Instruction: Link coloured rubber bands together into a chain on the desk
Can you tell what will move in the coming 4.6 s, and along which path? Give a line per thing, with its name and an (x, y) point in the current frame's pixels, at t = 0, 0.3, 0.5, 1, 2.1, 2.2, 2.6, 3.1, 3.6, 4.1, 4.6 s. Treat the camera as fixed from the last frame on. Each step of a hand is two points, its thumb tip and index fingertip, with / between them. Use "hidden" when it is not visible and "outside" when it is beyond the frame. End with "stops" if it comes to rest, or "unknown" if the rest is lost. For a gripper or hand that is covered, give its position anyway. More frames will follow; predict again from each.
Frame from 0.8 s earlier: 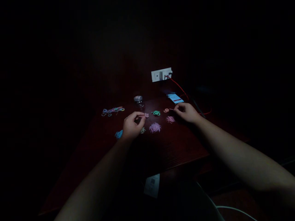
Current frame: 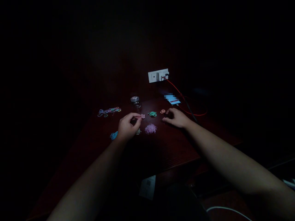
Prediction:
left hand: (141, 119)/(141, 118) (122, 113)/(121, 111) (101, 118)/(100, 116) (116, 118)/(115, 116) (139, 112)/(141, 111) (141, 114)/(143, 114) (141, 116)/(141, 113) (141, 116)/(141, 116) (140, 117)/(140, 118) stops
right hand: (164, 119)/(167, 115) (161, 122)/(163, 115) (161, 122)/(164, 116) (162, 117)/(165, 116) (144, 113)/(143, 108) (145, 114)/(143, 111) (146, 114)/(145, 115) (146, 115)/(145, 116) (146, 115)/(145, 117) stops

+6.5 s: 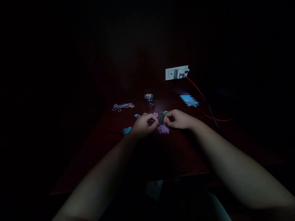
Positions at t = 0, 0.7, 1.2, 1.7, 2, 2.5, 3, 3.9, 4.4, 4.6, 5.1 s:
purple rubber band: hidden hidden hidden hidden hidden (115, 111) (159, 113) (156, 115) stops
left hand: (157, 123)/(157, 123) (125, 109)/(126, 109) (117, 113)/(113, 109) (115, 113)/(114, 111) (114, 113)/(112, 110) (116, 112)/(115, 111) (157, 114)/(153, 110) (154, 117)/(151, 112) (155, 118)/(153, 113) (154, 117)/(154, 114) (152, 116)/(154, 114)
right hand: (168, 124)/(166, 125) (166, 119)/(162, 118) (162, 117)/(159, 110) (163, 117)/(159, 109) (163, 117)/(160, 109) (163, 116)/(160, 109) (161, 115)/(159, 108) (159, 116)/(158, 113) (160, 116)/(159, 117) stops

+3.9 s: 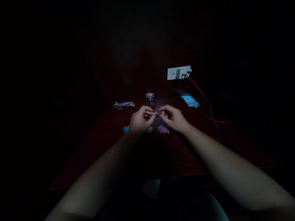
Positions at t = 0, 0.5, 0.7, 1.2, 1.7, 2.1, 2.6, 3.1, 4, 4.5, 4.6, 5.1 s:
purple rubber band: (157, 114) (157, 115) (157, 115) (157, 116) (161, 117) (161, 119) (159, 121) (159, 120) (159, 119) (162, 121) (163, 121) hidden
left hand: (154, 117)/(152, 111) (155, 117)/(154, 112) (155, 117)/(154, 113) (153, 115)/(154, 113) (153, 116)/(156, 114) (158, 120)/(158, 118) (157, 121)/(157, 122) stops
right hand: (160, 116)/(158, 112) (160, 116)/(159, 117) (160, 116)/(159, 117) (162, 117)/(160, 118) (166, 117)/(164, 118) (164, 118)/(163, 120) (162, 120)/(161, 122) (162, 121)/(160, 120) (162, 118)/(161, 119) (164, 118)/(163, 119) (164, 118)/(163, 120) (164, 123)/(161, 124)

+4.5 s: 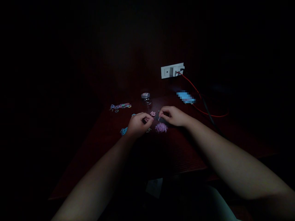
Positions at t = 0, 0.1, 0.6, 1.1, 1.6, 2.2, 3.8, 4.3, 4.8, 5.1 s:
yellow-green rubber band: hidden hidden hidden hidden hidden hidden hidden hidden (109, 113) (137, 116)
left hand: (152, 119)/(152, 120) (152, 119)/(152, 120) (152, 119)/(153, 121) (149, 117)/(149, 118) (107, 120)/(109, 118) (117, 113)/(114, 110) (111, 111)/(112, 111) (110, 109)/(111, 110) (108, 110)/(109, 110) (135, 111)/(135, 110)
right hand: (161, 116)/(160, 118) (161, 116)/(160, 118) (162, 121)/(158, 123) (162, 117)/(158, 119) (160, 117)/(159, 119) (161, 114)/(160, 116) (160, 114)/(161, 116) (161, 114)/(161, 116) (160, 115)/(159, 116) (157, 116)/(154, 115)

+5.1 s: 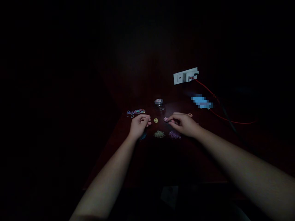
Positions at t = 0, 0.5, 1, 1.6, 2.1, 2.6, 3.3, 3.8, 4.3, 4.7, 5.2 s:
yellow-green rubber band: (151, 122) (169, 121) (168, 121) (168, 122) (167, 123) (166, 123) (160, 132) (164, 137) stops
left hand: (149, 118)/(149, 117) (169, 121)/(166, 120) (167, 122)/(166, 121) (168, 124)/(165, 123) (169, 126)/(166, 123) (165, 125)/(167, 124) (158, 132)/(160, 131) (159, 131)/(160, 130) (157, 125)/(158, 125) (125, 121)/(126, 120) (128, 117)/(127, 117)
right hand: (170, 123)/(167, 122) (168, 123)/(167, 122) (170, 123)/(169, 124) (170, 124)/(168, 122) (169, 123)/(169, 124) (169, 124)/(168, 125) (170, 122)/(170, 124) (170, 122)/(170, 124) (170, 122)/(171, 124) stops

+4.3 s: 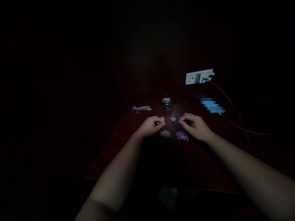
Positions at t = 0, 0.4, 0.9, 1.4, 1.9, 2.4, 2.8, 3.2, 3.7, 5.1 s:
left hand: (164, 124)/(164, 124) (130, 116)/(131, 115) (133, 112)/(132, 113) (136, 110)/(135, 112) (138, 110)/(138, 111) (138, 110)/(137, 111) (142, 108)/(142, 109) (144, 110)/(143, 110) (144, 108)/(143, 109) (138, 110)/(138, 111)

